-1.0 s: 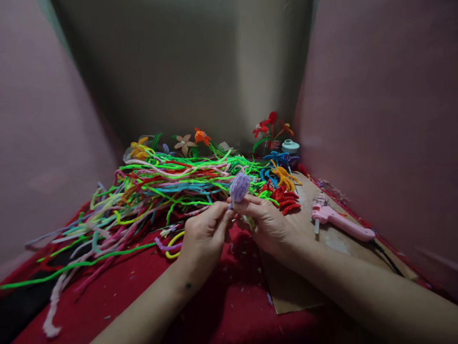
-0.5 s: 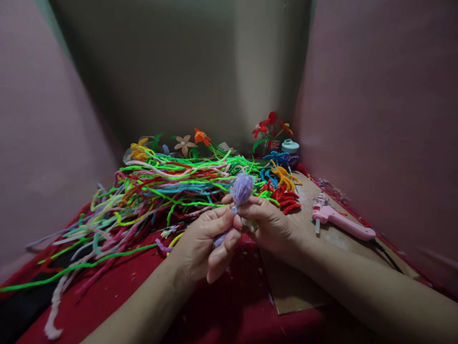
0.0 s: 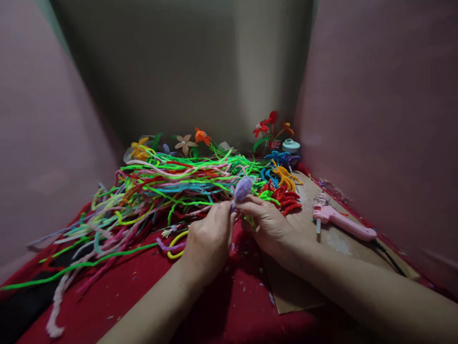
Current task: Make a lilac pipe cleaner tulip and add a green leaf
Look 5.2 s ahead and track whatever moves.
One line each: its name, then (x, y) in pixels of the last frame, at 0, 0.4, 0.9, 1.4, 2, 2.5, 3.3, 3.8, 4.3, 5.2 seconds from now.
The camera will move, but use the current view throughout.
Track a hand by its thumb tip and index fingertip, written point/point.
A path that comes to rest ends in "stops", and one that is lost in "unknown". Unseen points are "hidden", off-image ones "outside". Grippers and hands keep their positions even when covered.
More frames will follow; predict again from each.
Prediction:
left hand: (232, 216)/(234, 211) (235, 208)/(233, 219) (238, 211)/(236, 225) (235, 212)/(235, 225) (242, 217)/(241, 230) (237, 208)/(236, 227) (233, 217)/(236, 214) (233, 206)/(233, 222) (233, 206)/(236, 215) (233, 210)/(234, 220)
right hand: (236, 207)/(235, 200) (235, 208)/(235, 201) (237, 211)/(232, 203) (232, 211)/(232, 204) (236, 210)/(235, 206) (234, 212)/(231, 204) (233, 208)/(231, 203) (234, 209)/(228, 201) (235, 209)/(231, 204) (233, 205)/(225, 206)

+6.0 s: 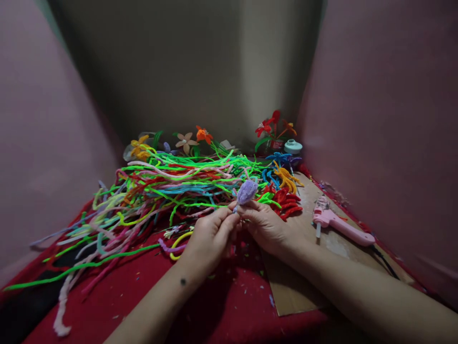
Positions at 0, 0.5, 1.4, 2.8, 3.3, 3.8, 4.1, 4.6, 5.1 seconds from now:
left hand: (240, 217)/(238, 231) (238, 214)/(239, 224) (241, 216)/(241, 226) (236, 222)/(236, 223) (239, 214)/(237, 232) (241, 217)/(242, 234) (235, 221)/(239, 219) (241, 215)/(236, 234) (235, 217)/(239, 228)

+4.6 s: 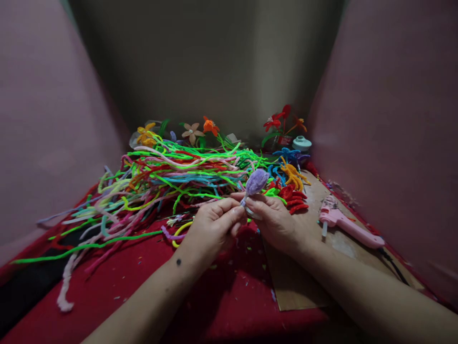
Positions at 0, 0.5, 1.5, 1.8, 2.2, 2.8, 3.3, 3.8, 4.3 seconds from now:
lilac pipe cleaner tulip: (255, 183) (255, 182) (252, 164) (252, 170) (250, 171) (251, 172) (252, 171) (253, 171) (253, 176)
left hand: (247, 207)/(242, 225) (242, 208)/(245, 219) (239, 189)/(240, 192) (244, 192)/(244, 206) (243, 193)/(245, 205) (244, 193)/(240, 208) (243, 193)/(244, 204) (243, 188)/(247, 207) (241, 204)/(240, 198)
right hand: (246, 202)/(234, 196) (249, 204)/(238, 197) (243, 179)/(239, 177) (245, 186)/(240, 186) (244, 191)/(239, 188) (246, 191)/(242, 187) (246, 191)/(240, 187) (247, 191)/(245, 191) (243, 194)/(243, 193)

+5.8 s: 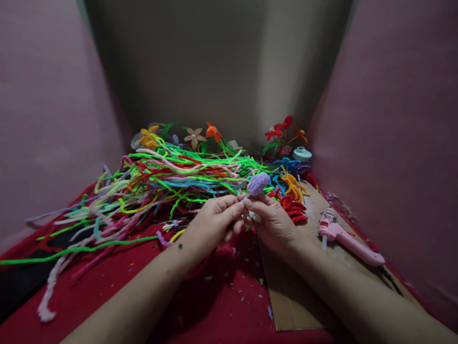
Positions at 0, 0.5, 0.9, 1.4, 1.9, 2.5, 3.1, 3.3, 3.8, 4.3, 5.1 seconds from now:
left hand: (248, 205)/(247, 217) (244, 208)/(247, 218) (248, 206)/(248, 218) (249, 207)/(248, 222) (248, 208)/(249, 226) (243, 204)/(239, 220) (244, 203)/(247, 217) (244, 202)/(248, 215) (248, 212)/(241, 204) (236, 210)/(236, 211) (247, 203)/(244, 213)

